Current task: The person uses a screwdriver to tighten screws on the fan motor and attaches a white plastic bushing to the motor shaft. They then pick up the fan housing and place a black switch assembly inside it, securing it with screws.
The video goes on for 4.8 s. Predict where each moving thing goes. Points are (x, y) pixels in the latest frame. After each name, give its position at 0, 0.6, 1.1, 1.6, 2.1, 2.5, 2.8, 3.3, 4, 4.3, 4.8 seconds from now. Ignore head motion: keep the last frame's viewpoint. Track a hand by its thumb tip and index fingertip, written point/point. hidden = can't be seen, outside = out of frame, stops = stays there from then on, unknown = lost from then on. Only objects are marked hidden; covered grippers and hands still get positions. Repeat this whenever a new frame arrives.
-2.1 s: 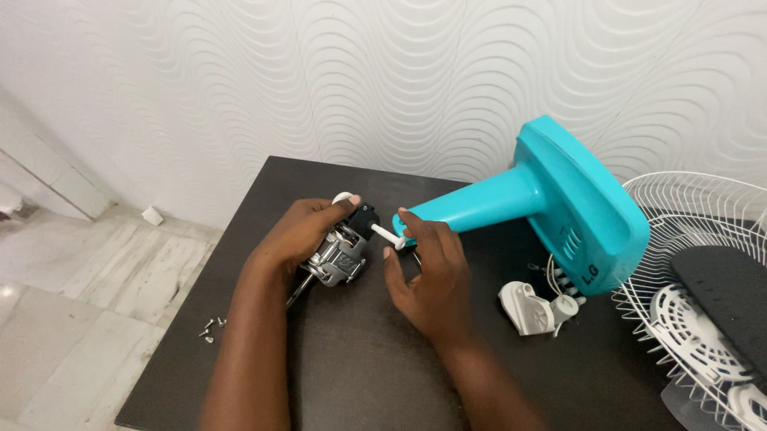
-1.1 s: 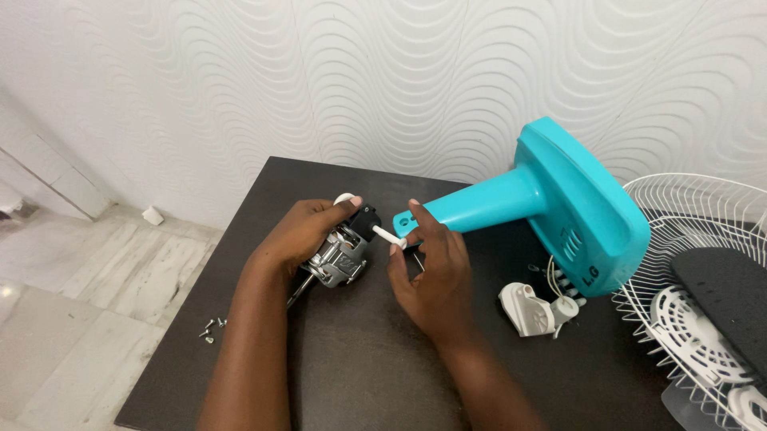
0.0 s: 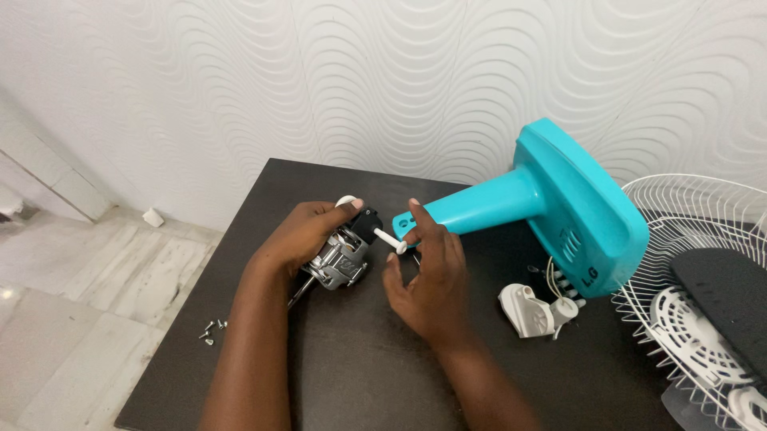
right hand: (393, 259)/(415, 203) (391, 246)/(416, 199) (393, 249)/(420, 198) (389, 246)/(419, 198) (386, 254)/(422, 200) (390, 251)/(420, 199) (391, 253)/(418, 201) (386, 256)/(416, 206) (387, 253)/(407, 209) stops

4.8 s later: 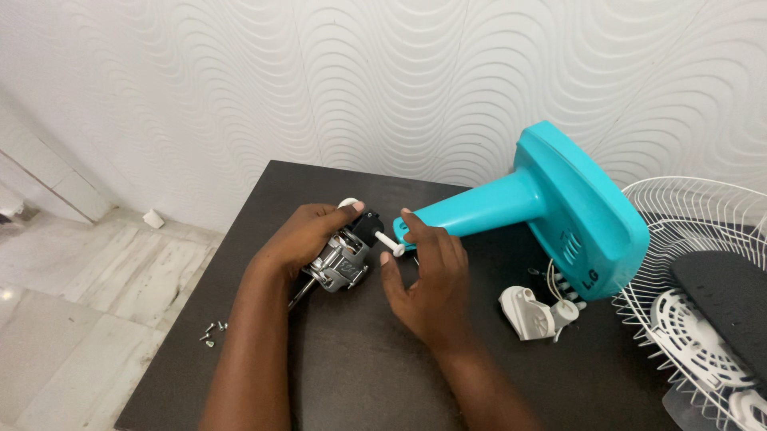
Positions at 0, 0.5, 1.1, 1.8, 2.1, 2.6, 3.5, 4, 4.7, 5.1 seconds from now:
metal fan motor: (339, 260) (339, 260) (340, 260) (340, 260) (340, 260) (342, 259) (331, 255) (320, 244) (317, 233) (314, 230)
white plastic knob pin: (391, 243) (391, 242) (390, 243) (388, 242) (387, 241) (389, 240) (375, 256) (362, 243) (357, 239) (358, 237)
left hand: (359, 203)/(356, 238) (359, 204)/(357, 237) (358, 205)/(357, 237) (359, 200)/(355, 238) (359, 203)/(357, 236) (355, 197)/(353, 230) (336, 187)/(324, 205) (306, 172)/(300, 198) (333, 204)/(325, 201) (338, 222)/(330, 204)
right hand: (386, 258)/(405, 214) (394, 259)/(396, 215) (389, 255)/(398, 219) (385, 253)/(398, 247) (388, 253)/(396, 247) (385, 253)/(402, 254) (367, 270)/(390, 275) (366, 277)/(372, 245) (366, 286)/(370, 241) (365, 288)/(370, 241)

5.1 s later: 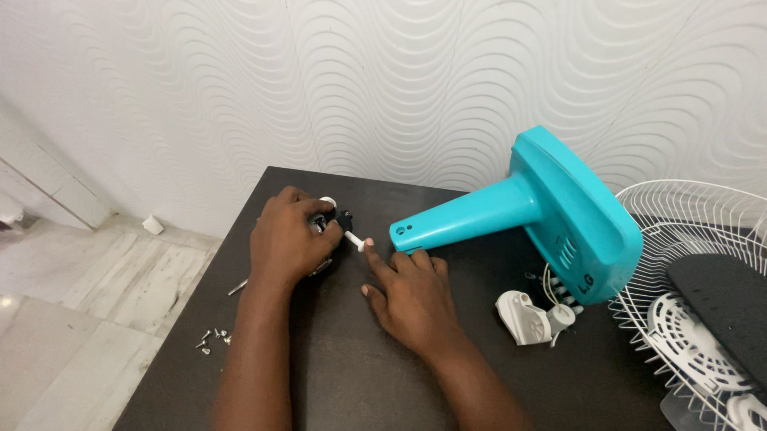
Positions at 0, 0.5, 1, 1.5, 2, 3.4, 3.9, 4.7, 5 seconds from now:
metal fan motor: (312, 235) (292, 223) (287, 226) stops
white plastic knob pin: (356, 242) (335, 230) (340, 235) stops
turquoise fan base housing: (552, 213) (552, 213) (552, 213) (557, 215) (552, 214) (524, 193) (514, 190) (494, 190) (466, 195)
left hand: (335, 227)/(328, 209) (315, 211)/(312, 200) (330, 198)/(324, 188) (419, 232)/(405, 198) (422, 252)/(406, 210) (391, 235)/(383, 197) (403, 240)/(387, 192) (422, 241)/(400, 189) (421, 226)/(421, 200)
right hand: (363, 292)/(368, 245) (379, 271)/(383, 250) (402, 253)/(410, 259) (441, 239)/(452, 245) (446, 238)/(457, 239) (524, 228)/(604, 213) (549, 227)/(591, 216) (503, 223)/(529, 215) (471, 235)/(489, 212)

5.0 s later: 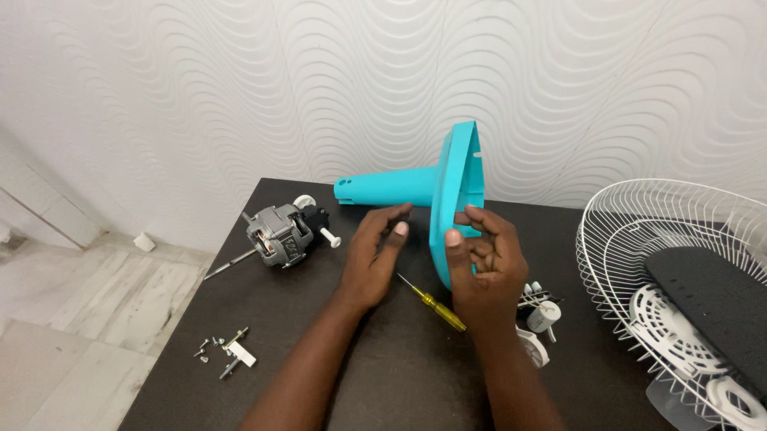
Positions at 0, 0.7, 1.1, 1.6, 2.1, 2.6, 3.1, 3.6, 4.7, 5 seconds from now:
turquoise fan base housing: (446, 198) (446, 213) (433, 221) (426, 220) (428, 221) (429, 223) (424, 220) stops
white plastic neck joint: (532, 347) (532, 347) (532, 347) (532, 347) (532, 347) (532, 347) (532, 347) (532, 347) (532, 347) (543, 363)
left hand: (406, 229)/(407, 205) (398, 250)/(397, 209) (367, 225)/(371, 205) (360, 224)/(372, 212) stops
right hand: (451, 235)/(468, 213) (471, 227)/(438, 226) (456, 226)/(428, 235) (439, 232)/(418, 244) (436, 239)/(421, 254) (433, 243)/(424, 260) (467, 231)/(477, 260) (499, 267)/(517, 261) (490, 283)/(504, 278) (507, 361)/(509, 286)

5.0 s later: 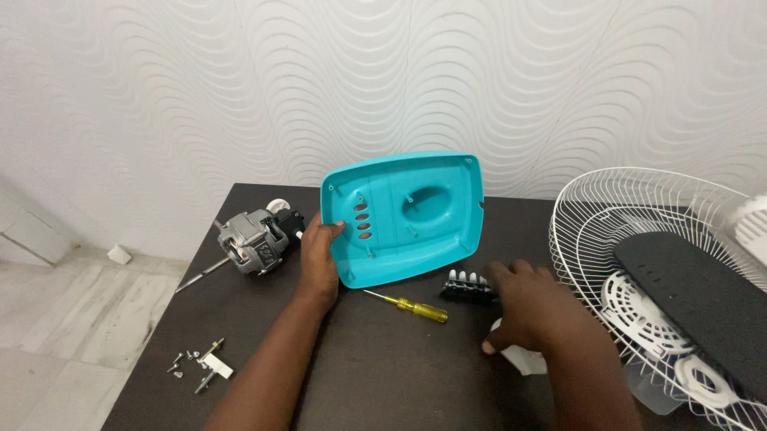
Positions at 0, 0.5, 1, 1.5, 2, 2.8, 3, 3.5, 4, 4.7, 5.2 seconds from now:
black push-button switch assembly: (467, 287) (463, 292) (407, 240) (388, 220) (376, 227) (375, 226) (373, 223) (372, 229) stops
white plastic neck joint: (519, 352) (529, 340) stops
left hand: (340, 224)/(355, 207) (340, 224)/(354, 209) (339, 217)/(354, 208) (340, 221)/(358, 212) (344, 224)/(360, 219) (361, 227)/(364, 218) (372, 227)/(364, 219) (366, 224)/(362, 217) (365, 224)/(360, 217) (365, 226)/(361, 217) (363, 259)/(344, 247)
right hand: (490, 352)/(490, 279) (477, 312)/(477, 283) (419, 254)/(422, 238) (388, 241)/(392, 231) (378, 250)/(383, 240) (377, 248)/(385, 239) (376, 249)/(381, 238) (382, 269)/(381, 235) (383, 267)/(381, 234) (372, 266)/(382, 231) (369, 262)/(383, 234)

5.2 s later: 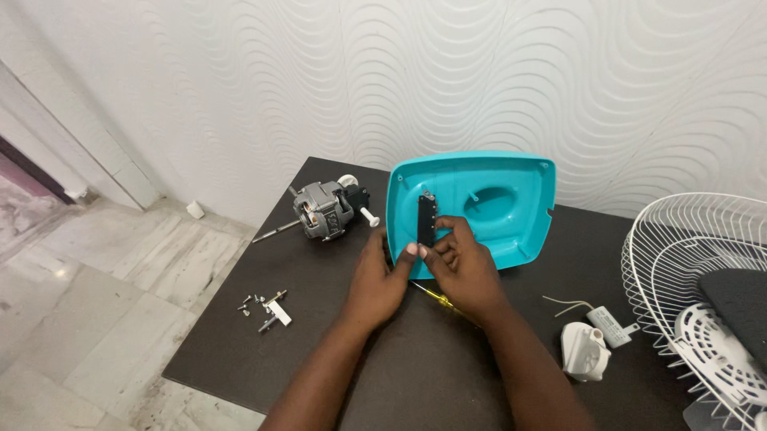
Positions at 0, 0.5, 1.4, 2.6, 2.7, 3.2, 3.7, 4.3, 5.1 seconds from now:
small white plastic lever: (279, 312) (279, 312) (312, 299) stops
small silver screw: hidden hidden hidden hidden hidden (270, 306) (424, 259) stops
left hand: (414, 246)/(396, 232) (316, 326)/(290, 311) (332, 314)/(281, 284) (269, 317)/(254, 312) (270, 315)/(257, 314) (279, 309)/(269, 310) (422, 260)/(415, 255) (430, 255)/(416, 251) (421, 256)/(418, 248)
right hand: (419, 250)/(436, 224) (419, 250)/(433, 226) (417, 252)/(433, 228) (418, 250)/(433, 227) (418, 251)/(433, 228) (418, 254)/(433, 227) (426, 259)/(433, 223) (430, 260)/(433, 226) (432, 262)/(431, 229)

